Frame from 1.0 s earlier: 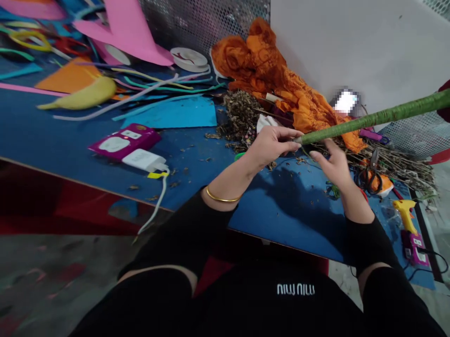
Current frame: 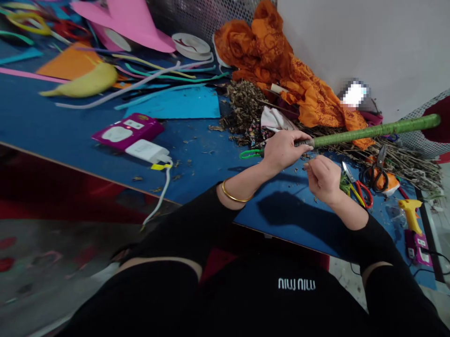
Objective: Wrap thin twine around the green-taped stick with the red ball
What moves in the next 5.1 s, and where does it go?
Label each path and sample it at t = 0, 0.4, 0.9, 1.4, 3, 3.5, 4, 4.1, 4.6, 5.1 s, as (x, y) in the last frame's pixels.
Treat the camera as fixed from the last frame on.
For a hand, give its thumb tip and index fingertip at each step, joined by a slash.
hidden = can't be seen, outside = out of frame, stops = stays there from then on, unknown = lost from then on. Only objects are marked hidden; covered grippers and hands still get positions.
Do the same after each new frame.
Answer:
green-wrapped stick with red ball: (355, 135) (349, 146) (344, 155) (342, 159) (355, 139) (360, 122) (352, 127) (354, 130) (349, 139) (341, 156)
bundle of thin green twine: (345, 183) (339, 188) (339, 187) (339, 186) hidden (350, 175) (350, 178) (347, 177) (351, 178) (343, 178)
left hand: (307, 148)/(310, 141) (307, 152)/(310, 146) (308, 157)/(311, 150) (308, 157)/(314, 150) (298, 144)/(304, 134) (306, 144)/(311, 135) (307, 146)/(309, 138) (307, 146)/(309, 139) (306, 149)/(308, 143) (308, 157)/(312, 151)
right hand: (307, 164)/(312, 179) (336, 146)/(326, 156) (335, 141)/(325, 152) (326, 139)/(320, 149) unknown

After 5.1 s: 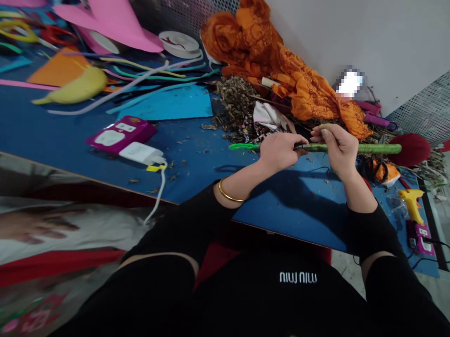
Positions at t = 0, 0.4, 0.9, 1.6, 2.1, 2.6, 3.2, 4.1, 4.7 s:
green-wrapped stick with red ball: (337, 148) (335, 152) (332, 141) (336, 137) (352, 100) (353, 106) (352, 115) (347, 147) (335, 154)
bundle of thin green twine: (338, 171) (333, 171) (344, 169) (387, 160) (330, 180) (323, 181) (324, 181) stops
left hand: (304, 151)/(307, 145) (305, 152)/(312, 143) (299, 144)/(305, 137) (288, 136)/(293, 129) (293, 130)/(298, 122) (299, 135)/(302, 127) (303, 143)/(305, 135) (304, 154)/(309, 147) (305, 153)/(313, 148)
right hand: (322, 130)/(310, 132) (318, 131)/(310, 134) (358, 123)/(359, 133) (433, 123)/(434, 131) (358, 145)/(359, 147) (308, 140)/(309, 150) (305, 151)/(306, 163) (311, 125)/(304, 132) (314, 128)/(309, 135)

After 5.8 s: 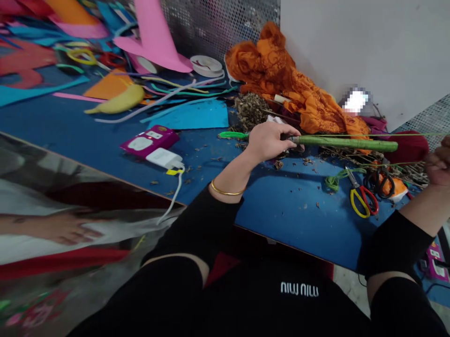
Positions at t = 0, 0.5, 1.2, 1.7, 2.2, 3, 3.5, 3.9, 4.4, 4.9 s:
green-wrapped stick with red ball: (332, 141) (348, 136) (353, 115) (355, 137) (352, 153) (337, 163) (329, 145) (341, 144) (356, 123) (354, 120)
bundle of thin green twine: (333, 183) (328, 183) (319, 180) (322, 181) (324, 183) (327, 183) (328, 183) (331, 182) (328, 183) (323, 184)
left hand: (291, 144)/(297, 137) (300, 149)/(305, 140) (306, 146)/(308, 139) (311, 156)/(313, 148) (308, 161)/(313, 154) (309, 160)/(317, 155) (296, 145)/(302, 138) (292, 146)/(299, 137) (307, 150)/(311, 139) (308, 150)/(311, 142)
right hand: outside (384, 147)/(392, 151) (318, 160)/(311, 166) (305, 168)/(311, 183) (324, 139)/(313, 143) (327, 134)/(323, 148) (429, 134)/(425, 136) (422, 131)/(414, 147) (316, 151)/(313, 142) (321, 157)/(314, 166)

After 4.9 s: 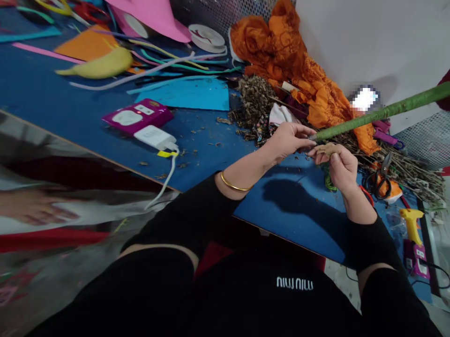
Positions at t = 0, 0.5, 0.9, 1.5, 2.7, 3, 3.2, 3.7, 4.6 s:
green-wrapped stick with red ball: (366, 120) (367, 134) (359, 140) (349, 154) (335, 138) (353, 119) (362, 116) (361, 122) (354, 139)
bundle of thin green twine: (329, 182) (331, 182) (333, 182) (333, 182) (341, 182) stops
left hand: (314, 146)/(318, 137) (315, 150)/(317, 143) (312, 151)/(315, 144) (312, 153)/(315, 143) (293, 136)/(298, 128) (301, 136)/(304, 128) (308, 139)/(311, 131) (313, 146)/(315, 138) (312, 150)/(315, 145)
right hand: (332, 155)/(321, 163) (313, 164)/(316, 176) (339, 139)/(328, 147) (332, 134)/(321, 139) (431, 142)/(429, 154) (385, 146)/(384, 151) (335, 140)/(335, 130) (335, 149)/(323, 159) (339, 145)/(328, 152)

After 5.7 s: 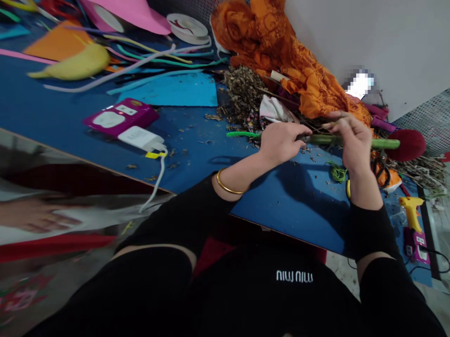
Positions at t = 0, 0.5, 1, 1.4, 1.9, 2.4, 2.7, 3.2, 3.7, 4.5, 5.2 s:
green-wrapped stick with red ball: (334, 140) (327, 128) (345, 126) (352, 107) (350, 121) (348, 128) (345, 136) (343, 145) (324, 125) (346, 112) (351, 75)
bundle of thin green twine: (338, 173) (339, 173) (343, 172) (344, 172) (346, 173) (346, 171) (346, 172) (345, 172) (344, 172) (358, 165) (362, 167)
left hand: (302, 142)/(310, 133) (292, 134)/(295, 126) (296, 138)/(300, 129) (302, 133)/(305, 124) (304, 139)/(309, 128) (303, 140)/(307, 133) (304, 143)/(307, 135) (305, 146)/(315, 134) (295, 129)/(299, 122) (286, 126)/(290, 116) (286, 135)/(285, 123)
right hand: (340, 118)/(337, 131) (438, 125)/(434, 128) (392, 130)/(394, 143) (302, 139)/(301, 140) (313, 142)/(308, 154) (309, 146)/(305, 155) (338, 125)/(326, 134) (326, 127)/(320, 141) (383, 114)/(378, 124) (404, 126)/(396, 135) unknown

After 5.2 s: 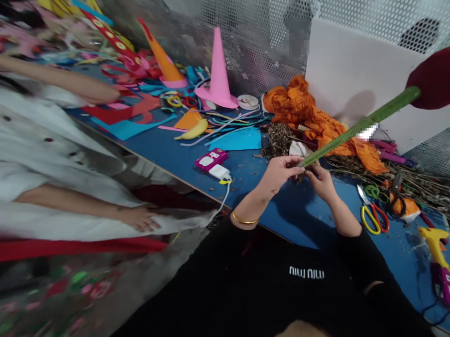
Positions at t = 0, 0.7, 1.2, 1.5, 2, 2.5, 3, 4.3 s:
green-wrapped stick with red ball: (348, 134) (347, 175) (355, 187) (342, 194) (329, 199) (327, 197) (326, 198) (325, 181)
bundle of thin green twine: (368, 194) (366, 199) (370, 204) (367, 208) hidden hidden hidden hidden
left hand: (306, 171)/(305, 162) (308, 202)/(308, 192) (311, 207)/(313, 199) (304, 203)/(307, 197) (297, 205)/(300, 197) (296, 203)/(298, 196) (298, 203)/(303, 197) (279, 199)/(282, 189)

